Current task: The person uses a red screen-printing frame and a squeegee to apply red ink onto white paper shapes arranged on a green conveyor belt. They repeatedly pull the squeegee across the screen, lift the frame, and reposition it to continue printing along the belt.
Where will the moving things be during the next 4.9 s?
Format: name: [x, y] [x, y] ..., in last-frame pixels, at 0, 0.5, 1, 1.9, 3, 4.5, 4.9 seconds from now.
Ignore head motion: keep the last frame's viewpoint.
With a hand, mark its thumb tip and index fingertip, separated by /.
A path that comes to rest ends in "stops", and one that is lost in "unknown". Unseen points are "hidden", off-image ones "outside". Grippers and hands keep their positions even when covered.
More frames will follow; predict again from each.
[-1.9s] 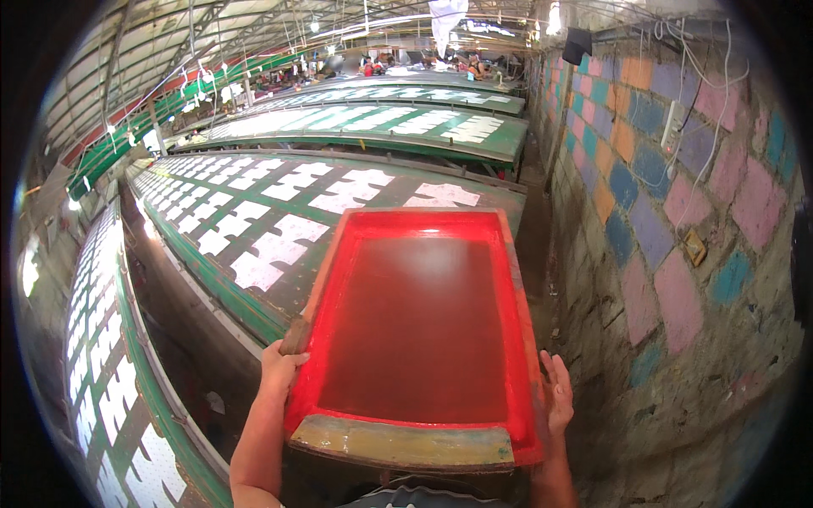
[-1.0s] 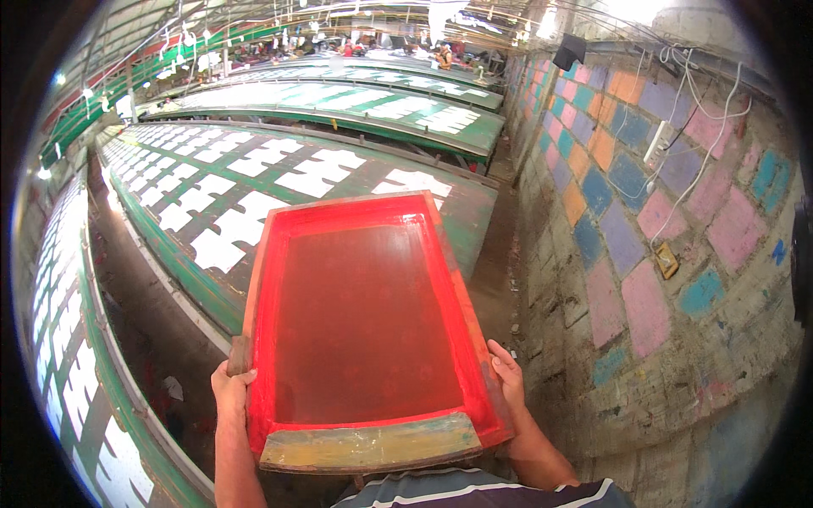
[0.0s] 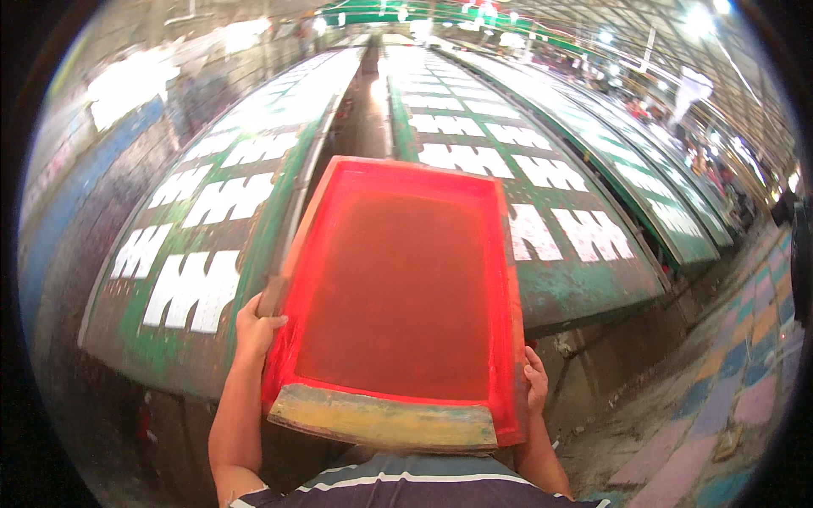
red screen-printing frame: [404, 295] [318, 306] [235, 307] [168, 346] [195, 302] stops
wooden squeegee: [384, 419] [335, 426] [274, 414] [237, 372] [272, 306] [256, 283] [266, 293]
left hand: [283, 320]/[274, 290] [224, 347]/[212, 321] [172, 374]/[160, 352] [165, 441]/[149, 446] [206, 374]/[187, 387] [173, 368]/[168, 368] [174, 366]/[168, 364]
right hand: [527, 369]/[524, 348] [469, 349]/[459, 330] [366, 346]/[357, 330] [226, 279]/[222, 276] [258, 229]/[256, 232] [248, 273]/[239, 284] [257, 285]/[247, 297]

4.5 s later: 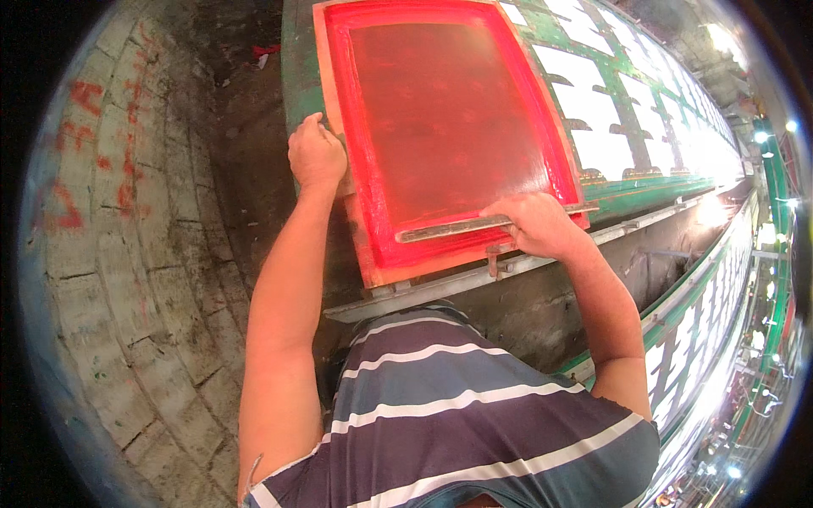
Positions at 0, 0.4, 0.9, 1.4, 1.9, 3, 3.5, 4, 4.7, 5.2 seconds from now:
wooden squeegee: [495, 222] [483, 244] [470, 166] [433, 35] [429, 22] [495, 237] [506, 241] stops
left hand: [322, 126]/[319, 115] [326, 126]/[324, 112] [318, 132]/[318, 121] [308, 146]/[302, 138] [305, 147]/[302, 139] [313, 114]/[314, 115] [311, 107]/[306, 109] [304, 99]/[296, 100] [312, 103]/[307, 107] [295, 124]/[292, 125]
right hand: [508, 227]/[488, 214] [492, 247]/[472, 234] [478, 173]/[456, 156] [430, 36]/[416, 31] [432, 23]/[416, 21] [465, 293]/[478, 247] [530, 361]/[542, 350] [523, 363]/[537, 353] [540, 352]/[556, 342] [572, 241]/[582, 221]

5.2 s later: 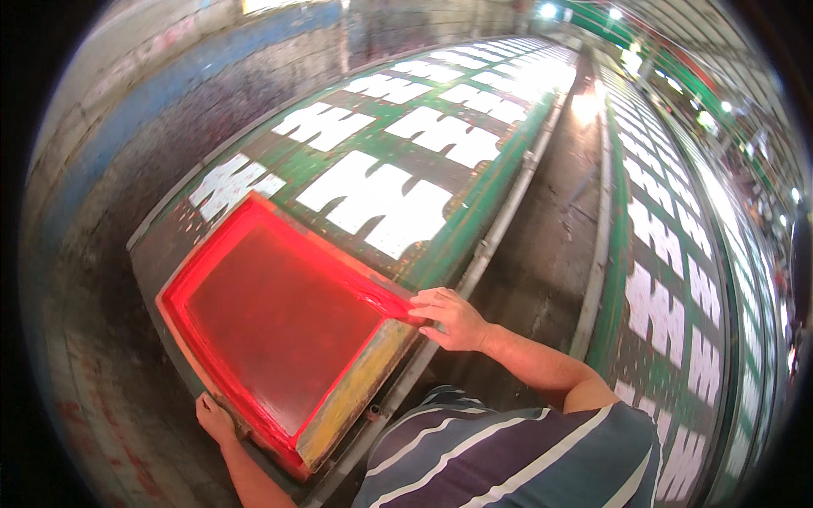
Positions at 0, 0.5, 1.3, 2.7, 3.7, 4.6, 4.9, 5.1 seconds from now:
red screen-printing frame: [286, 330] [285, 323] [278, 302] [372, 213] [377, 218] stops
wooden squeegee: [358, 391] [360, 382] [365, 356] [467, 231] [456, 225] [410, 211] [356, 177] [332, 159]
left hand: [205, 394]/[206, 393] [242, 434]/[237, 438] [231, 413]/[222, 415] [328, 304]/[320, 310] [308, 269]/[304, 273] [318, 271]/[309, 265] [319, 276]/[309, 268] [319, 279]/[310, 270]
right hand: [425, 331]/[414, 312] [403, 306]/[393, 286] [390, 282]/[385, 269] [464, 200]/[457, 185] [457, 246]/[439, 245] [421, 216]/[402, 219] [362, 190]/[347, 194] [332, 173]/[319, 179]

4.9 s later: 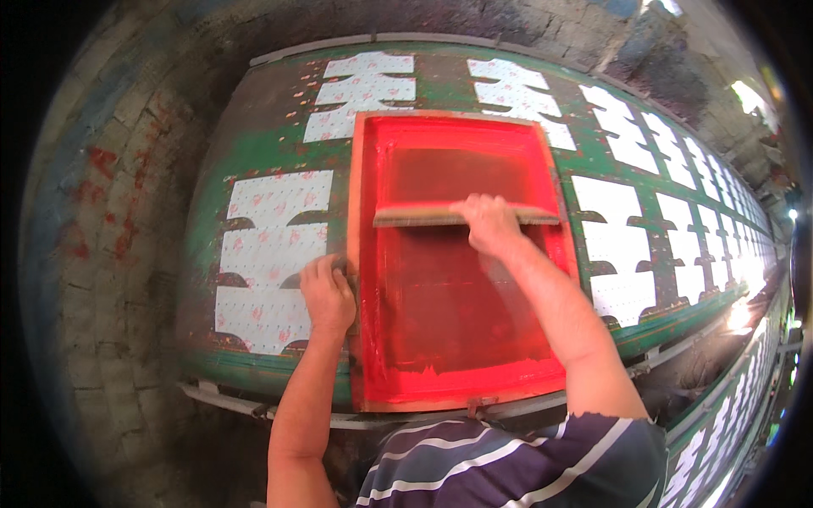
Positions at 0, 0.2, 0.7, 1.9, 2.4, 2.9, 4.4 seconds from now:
red screen-printing frame: [460, 260] [460, 260] [460, 260] [460, 260] [463, 250] [458, 260] [605, 250]
wooden squeegee: [467, 216] [464, 167] [465, 151] [480, 383] [459, 371] [465, 379] [618, 355]
left hand: [337, 271]/[335, 256] [333, 274]/[332, 259] [333, 275]/[331, 260] [331, 254]/[320, 239] [328, 286]/[312, 293] [337, 295]/[323, 299] [556, 295]/[540, 300]
right hand: [476, 221]/[456, 210] [468, 170]/[451, 161] [475, 155]/[459, 151] [463, 413]/[468, 377] [561, 338]/[568, 318] [561, 332]/[561, 317] [660, 311]/[662, 302]

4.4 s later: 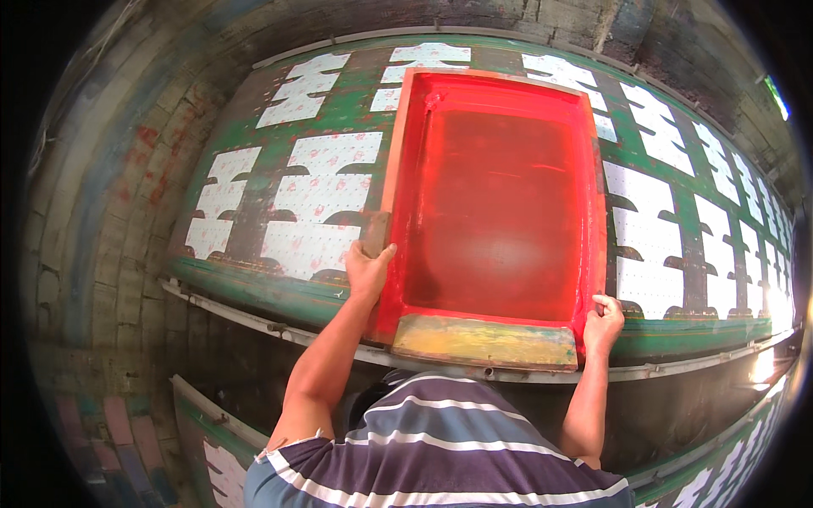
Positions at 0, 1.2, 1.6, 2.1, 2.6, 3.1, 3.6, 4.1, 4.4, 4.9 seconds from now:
wooden squeegee: [485, 343] [504, 326] [497, 335] [507, 223] [508, 119] [510, 126] [505, 251] [494, 335] stops
left hand: [392, 245]/[376, 247] [404, 234]/[382, 217] [402, 237]/[383, 219] [393, 245]/[376, 228] [384, 254]/[364, 239] [377, 246]/[372, 244] [388, 235]/[381, 235] [401, 234]/[378, 223] [392, 235]/[376, 231] [381, 239]/[368, 237]
right hand: [593, 313]/[594, 298] [519, 333]/[500, 320] [506, 339]/[492, 320] [511, 227]/[498, 213] [512, 124]/[500, 121] [517, 134]/[503, 132] [514, 258]/[495, 250] [476, 351]/[481, 322] [516, 345]/[522, 323] [578, 304]/[593, 279]

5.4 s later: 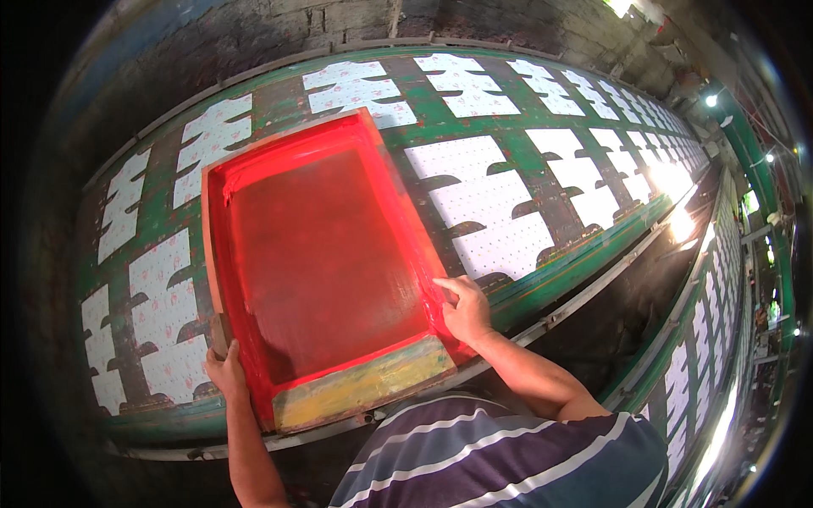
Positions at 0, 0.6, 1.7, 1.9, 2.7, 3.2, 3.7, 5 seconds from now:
red screen-printing frame: [324, 264] [399, 225] [473, 210] stops
wooden squeegee: [366, 385] [460, 336] [534, 299] [534, 298] [537, 297] [486, 200] [442, 122] [530, 287]
left hand: [233, 342]/[227, 343] [311, 304]/[297, 305] [415, 275]/[394, 281] [417, 273]/[394, 279] [424, 266]/[394, 259] [416, 278]/[386, 272] [410, 289]/[382, 286] [406, 266]/[378, 262]
right hand: [448, 302]/[437, 281] [526, 257]/[519, 235] [558, 309]/[549, 284] [553, 301]/[538, 294] [544, 296]/[528, 289] [490, 201]/[475, 195] [451, 121]/[431, 120] [534, 290]/[520, 286]

